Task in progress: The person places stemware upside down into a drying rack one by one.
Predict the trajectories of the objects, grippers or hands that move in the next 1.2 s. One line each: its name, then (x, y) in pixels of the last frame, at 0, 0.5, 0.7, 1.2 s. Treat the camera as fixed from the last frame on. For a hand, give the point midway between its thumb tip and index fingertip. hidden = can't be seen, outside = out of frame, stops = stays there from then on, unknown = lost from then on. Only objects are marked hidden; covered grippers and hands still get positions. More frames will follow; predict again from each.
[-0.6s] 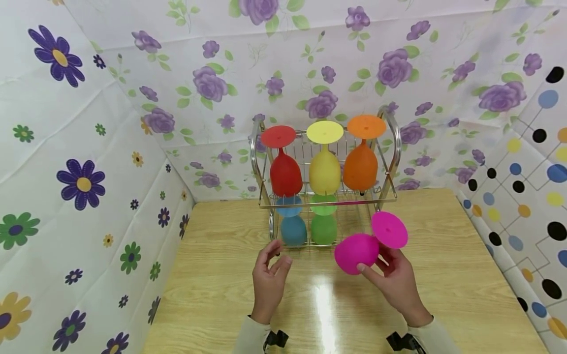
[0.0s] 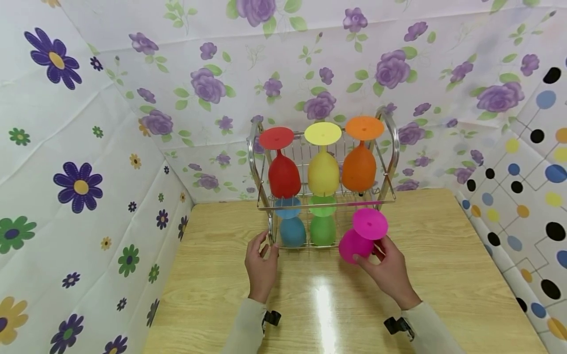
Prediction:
pink plastic wine glass: (360, 239) (358, 233) (357, 229) (353, 218)
right hand: (355, 240) (354, 234) (353, 230) (349, 219)

